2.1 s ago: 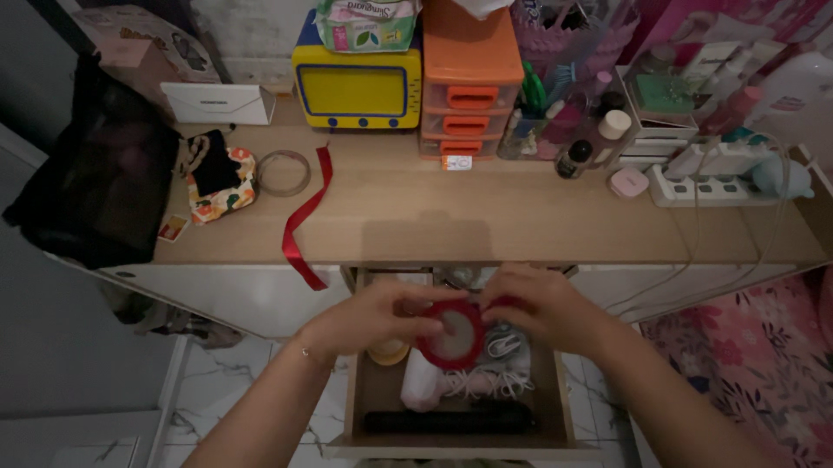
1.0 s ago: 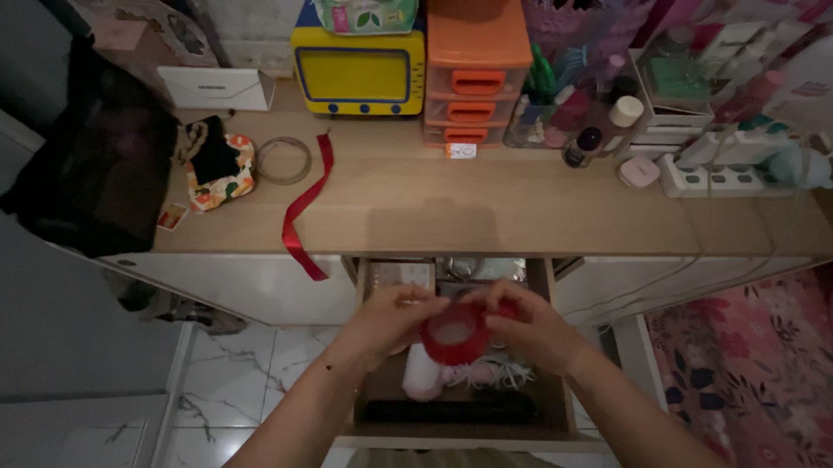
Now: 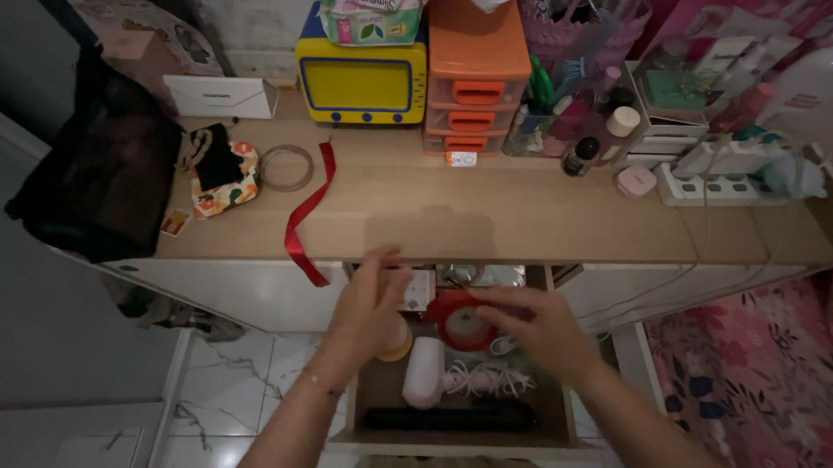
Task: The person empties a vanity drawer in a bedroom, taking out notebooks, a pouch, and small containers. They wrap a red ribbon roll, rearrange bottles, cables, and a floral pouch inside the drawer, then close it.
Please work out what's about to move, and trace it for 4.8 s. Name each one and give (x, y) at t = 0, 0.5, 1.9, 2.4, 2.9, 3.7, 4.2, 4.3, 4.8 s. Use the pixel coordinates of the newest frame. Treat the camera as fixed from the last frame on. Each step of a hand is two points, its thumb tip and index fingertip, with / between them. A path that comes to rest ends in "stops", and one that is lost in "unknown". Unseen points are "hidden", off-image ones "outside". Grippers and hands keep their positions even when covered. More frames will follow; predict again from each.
red ribbon roll: (465, 321) (461, 303) (454, 274) (436, 274) (432, 274) (441, 275) (436, 277) (435, 279) (416, 312)
clear tape roll: (285, 168) (285, 168) (357, 204) (414, 270) (416, 265) (426, 273) (418, 273) (416, 275) (413, 318)
left hand: (414, 282)/(410, 255) (448, 305)/(444, 274) (331, 225)/(342, 235) (397, 278)/(410, 273) (423, 287)/(411, 266) (445, 298)/(430, 273) (433, 290)/(423, 265) (428, 295)/(420, 271) (410, 323)/(405, 315)
right hand: (485, 316)/(474, 293) (481, 297)/(476, 272) (470, 265)/(458, 244) (452, 258)/(441, 238) (447, 258)/(441, 241) (455, 267)/(455, 250) (451, 268)/(444, 244) (447, 270)/(443, 249) (431, 303)/(427, 278)

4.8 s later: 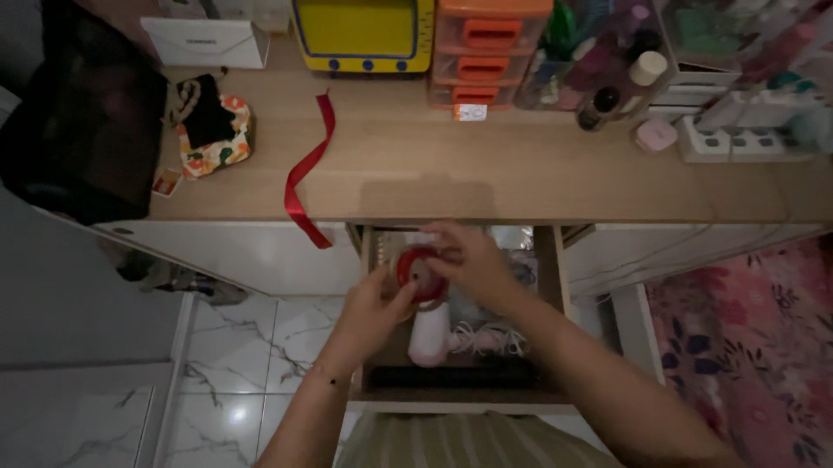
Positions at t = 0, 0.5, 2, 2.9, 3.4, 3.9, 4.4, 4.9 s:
red ribbon roll: (422, 274) (427, 293) hidden hidden (398, 347) stops
clear tape roll: (419, 279) (420, 299) hidden hidden hidden hidden hidden hidden
white and pink corded appliance: (429, 334) (434, 338) hidden (445, 324) (443, 333) (435, 336) stops
left hand: (415, 285)/(410, 277) (444, 353)/(434, 345) (482, 357)/(447, 349) (478, 363)/(451, 358) (467, 371)/(450, 359) (391, 226)/(385, 212) (404, 168)/(408, 153) (444, 141)/(436, 131)
right hand: (435, 265)/(431, 240) (435, 284)/(427, 266) (387, 337)/(385, 334) (380, 346)/(383, 344) (443, 311)/(431, 307) (454, 322)/(444, 309) (594, 150)/(604, 139) (610, 149)/(637, 145)

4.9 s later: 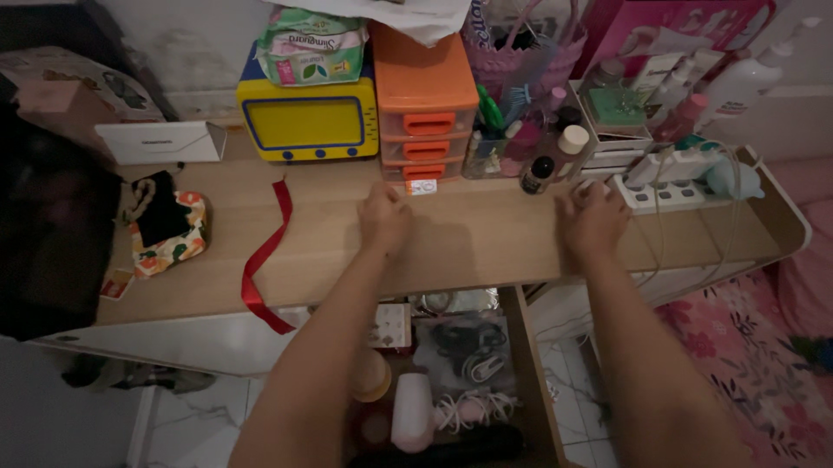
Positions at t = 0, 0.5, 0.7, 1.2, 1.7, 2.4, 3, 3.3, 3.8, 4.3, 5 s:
red ribbon strip: (258, 257) (258, 257) (258, 257) (258, 257) (258, 257) (258, 257) (258, 257) (258, 257) (258, 257) (266, 254) (385, 314)
small pink case: (592, 190) (587, 191) (588, 195) (388, 364) (367, 362) (368, 372) stops
small white earring card: (422, 187) (424, 188) (421, 201) (347, 265) (345, 284) (343, 283) (377, 333) (380, 328) (383, 318) (378, 320) hidden
left hand: (405, 206)/(396, 197) (412, 191)/(396, 187) (408, 201)/(401, 191) (339, 261)/(339, 254) (339, 280)/(339, 273) (334, 284)/(335, 276) (363, 343)/(367, 331) (366, 345)/(369, 333) (340, 359)/(345, 350) (284, 270)/(246, 254) (380, 283)/(391, 278)
right hand: (560, 201)/(583, 195) (568, 198)/(611, 180) (571, 200)/(606, 191) (387, 389)/(393, 345) (366, 385)/(366, 340) (383, 401)/(372, 346) (410, 318)/(395, 331) (405, 324)/(401, 321) (390, 316)/(392, 319) (397, 314)/(400, 314) (403, 291)/(389, 265)

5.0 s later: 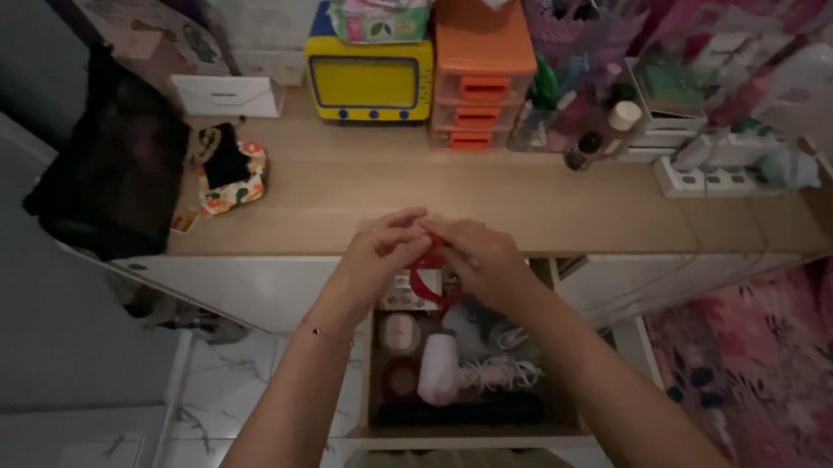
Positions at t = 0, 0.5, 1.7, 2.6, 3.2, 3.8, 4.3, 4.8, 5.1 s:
red ribbon strip: (428, 266) (444, 288) (456, 293) (453, 292) (447, 304) (413, 323) (406, 378) stops
left hand: (421, 243)/(431, 240) (444, 242)/(447, 225) (447, 300)/(448, 279) (454, 306)/(445, 277) (443, 308)/(424, 286) (401, 332)/(407, 327) (341, 357)/(343, 342) (349, 366)/(353, 353) (361, 359)/(365, 347)
right hand: (441, 253)/(430, 227) (461, 254)/(442, 256) (462, 292)/(460, 291) (459, 296)/(456, 288) (456, 308)/(451, 292) (424, 323)/(414, 316) (409, 374)/(402, 373) (419, 382)/(410, 378) (425, 381)/(405, 377)

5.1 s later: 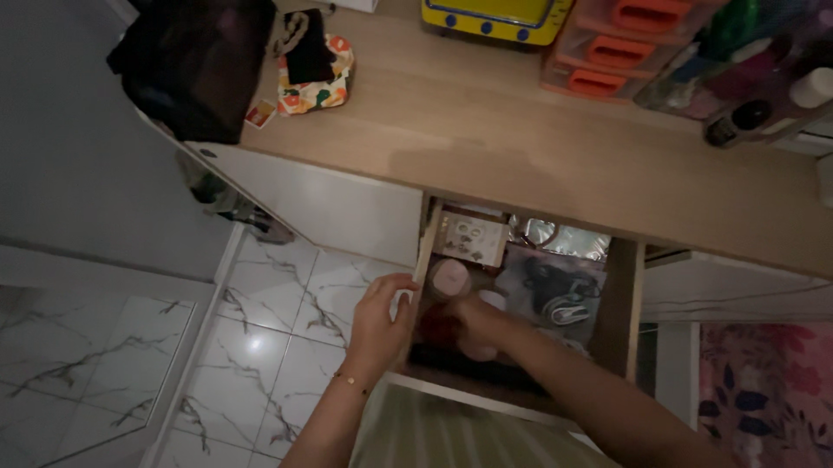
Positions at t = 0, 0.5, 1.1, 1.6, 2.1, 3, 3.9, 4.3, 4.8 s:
red ribbon strip: (440, 325) (447, 324) (474, 284) (506, 289) (505, 284) (511, 281) (529, 278) (509, 288) (521, 279)
left hand: (406, 295)/(412, 285) (439, 311)/(447, 305) (484, 294)/(479, 293) (493, 324)/(495, 322) (504, 311)/(507, 305) (500, 318)/(481, 241) (525, 322)/(545, 298) (495, 276)/(495, 208) (517, 318)/(530, 297)
right hand: (458, 329)/(438, 320) (459, 323)/(445, 311) (507, 274)/(509, 256) (530, 275)/(527, 254) (531, 265)/(521, 244) (541, 249)/(526, 242) (535, 269)/(527, 273) (517, 287)/(510, 281) (531, 279)/(517, 275)

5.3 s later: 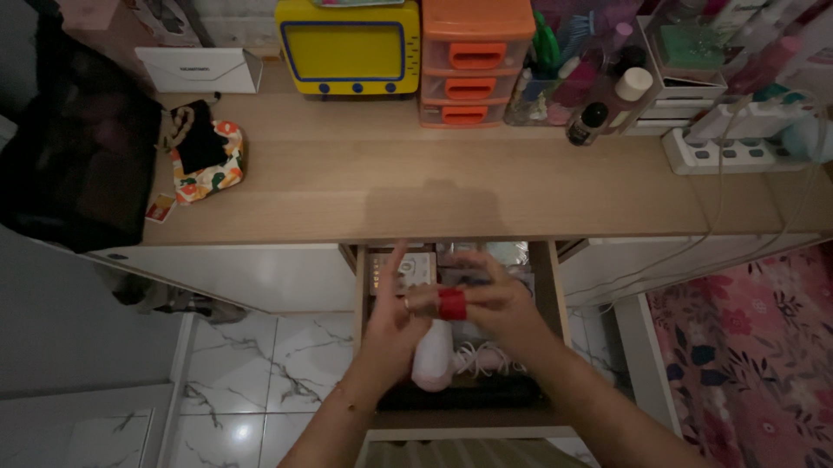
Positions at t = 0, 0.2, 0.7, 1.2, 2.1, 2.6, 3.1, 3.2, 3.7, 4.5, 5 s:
red ribbon strip: (452, 304) (460, 316) (443, 298) (432, 315) (430, 330) (427, 333) (402, 355) hidden hidden hidden hidden
floral pouch with black cloth and hair tie: (206, 153) (206, 153) (206, 153) (206, 153) (206, 153) (206, 153) (206, 153) (206, 153) (206, 153) (226, 151) (269, 176)
left hand: (433, 316)/(403, 242) (448, 309)/(425, 250) (437, 307)/(430, 283) (435, 322)/(434, 301) (429, 324)/(426, 330) (410, 328)/(418, 329) (372, 326)/(370, 321) (364, 329)/(361, 328) (345, 322)/(343, 319) (238, 136)/(182, 115) (291, 176)/(256, 142)
right hand: (455, 312)/(444, 301) (457, 317)/(445, 301) (461, 317)/(450, 302) (438, 315)/(432, 307) (438, 332)/(433, 327) (437, 329)/(426, 305) (406, 357)/(402, 352) (411, 359)/(407, 359) (410, 364)/(407, 360) (421, 338)/(423, 332) (419, 323)/(423, 319)

